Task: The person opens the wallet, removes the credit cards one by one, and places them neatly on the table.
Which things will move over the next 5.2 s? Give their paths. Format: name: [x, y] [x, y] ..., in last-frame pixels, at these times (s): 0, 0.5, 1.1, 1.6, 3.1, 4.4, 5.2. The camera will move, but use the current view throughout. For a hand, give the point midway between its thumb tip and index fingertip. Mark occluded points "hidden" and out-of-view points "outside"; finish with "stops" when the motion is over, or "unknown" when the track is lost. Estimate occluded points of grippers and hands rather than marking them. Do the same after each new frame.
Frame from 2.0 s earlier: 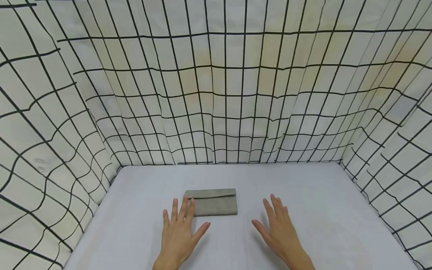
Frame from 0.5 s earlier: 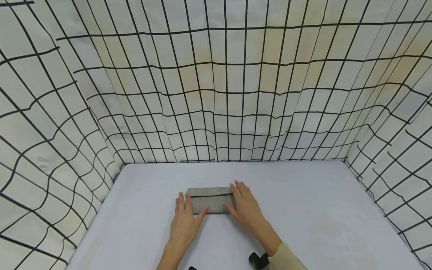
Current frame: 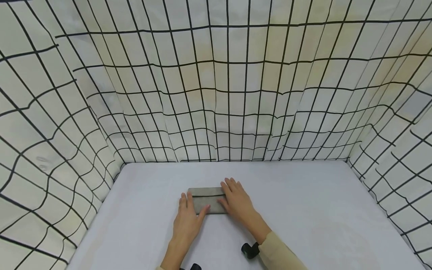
left hand: [191, 198] [191, 200] [192, 202] [192, 202] [193, 203] [189, 195] [179, 188]
right hand: [212, 190] [210, 192] [209, 192] [209, 190] [210, 188] [221, 179] [227, 178]

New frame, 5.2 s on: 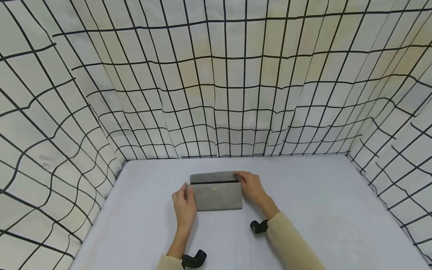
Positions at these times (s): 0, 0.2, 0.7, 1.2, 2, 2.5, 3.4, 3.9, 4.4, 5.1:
gray folding wallet: [215, 193] [216, 192] [216, 193] [215, 194] [216, 205] stops
left hand: [180, 185] [181, 186] [179, 194] [179, 205] [182, 220] [187, 224] [189, 227] stops
right hand: [228, 174] [227, 176] [226, 180] [226, 182] [226, 193] [225, 205] [225, 218] stops

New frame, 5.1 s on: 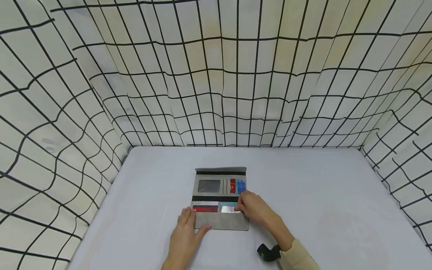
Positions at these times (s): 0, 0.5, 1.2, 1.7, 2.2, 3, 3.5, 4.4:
black VIP card: [232, 209] [232, 209] [233, 208] [233, 206] [233, 205] [237, 197] [248, 188] [259, 173]
right hand: [229, 208] [229, 205] [230, 205] [232, 201] [232, 201] [236, 193] [248, 189] [259, 174]

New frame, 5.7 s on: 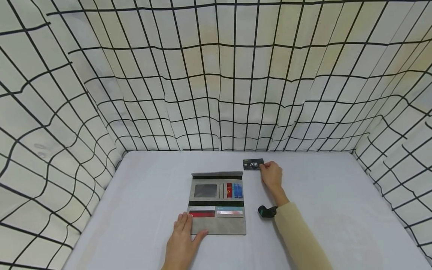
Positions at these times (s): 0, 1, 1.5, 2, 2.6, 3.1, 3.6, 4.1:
right hand: [253, 165] [254, 163] [253, 165] [250, 169] [244, 176] [238, 186] [234, 194] [232, 200]

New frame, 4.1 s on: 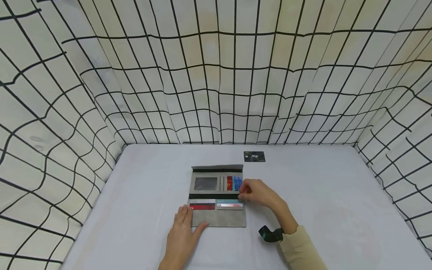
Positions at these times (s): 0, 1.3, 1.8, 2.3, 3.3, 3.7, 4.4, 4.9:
right hand: [232, 194] [227, 204] stops

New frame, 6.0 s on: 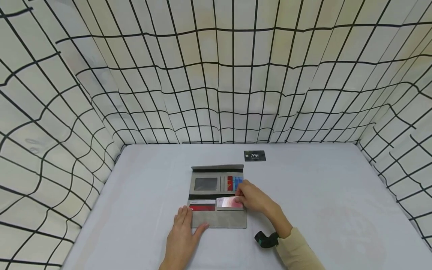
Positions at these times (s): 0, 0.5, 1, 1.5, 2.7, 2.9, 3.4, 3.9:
white card with red circles: [229, 202] [231, 198] [231, 198] [237, 189] [257, 175] [257, 173] [257, 171] [256, 169]
right hand: [227, 198] [228, 192] [230, 192] [237, 186] [256, 175] [257, 174] [257, 171] [259, 170]

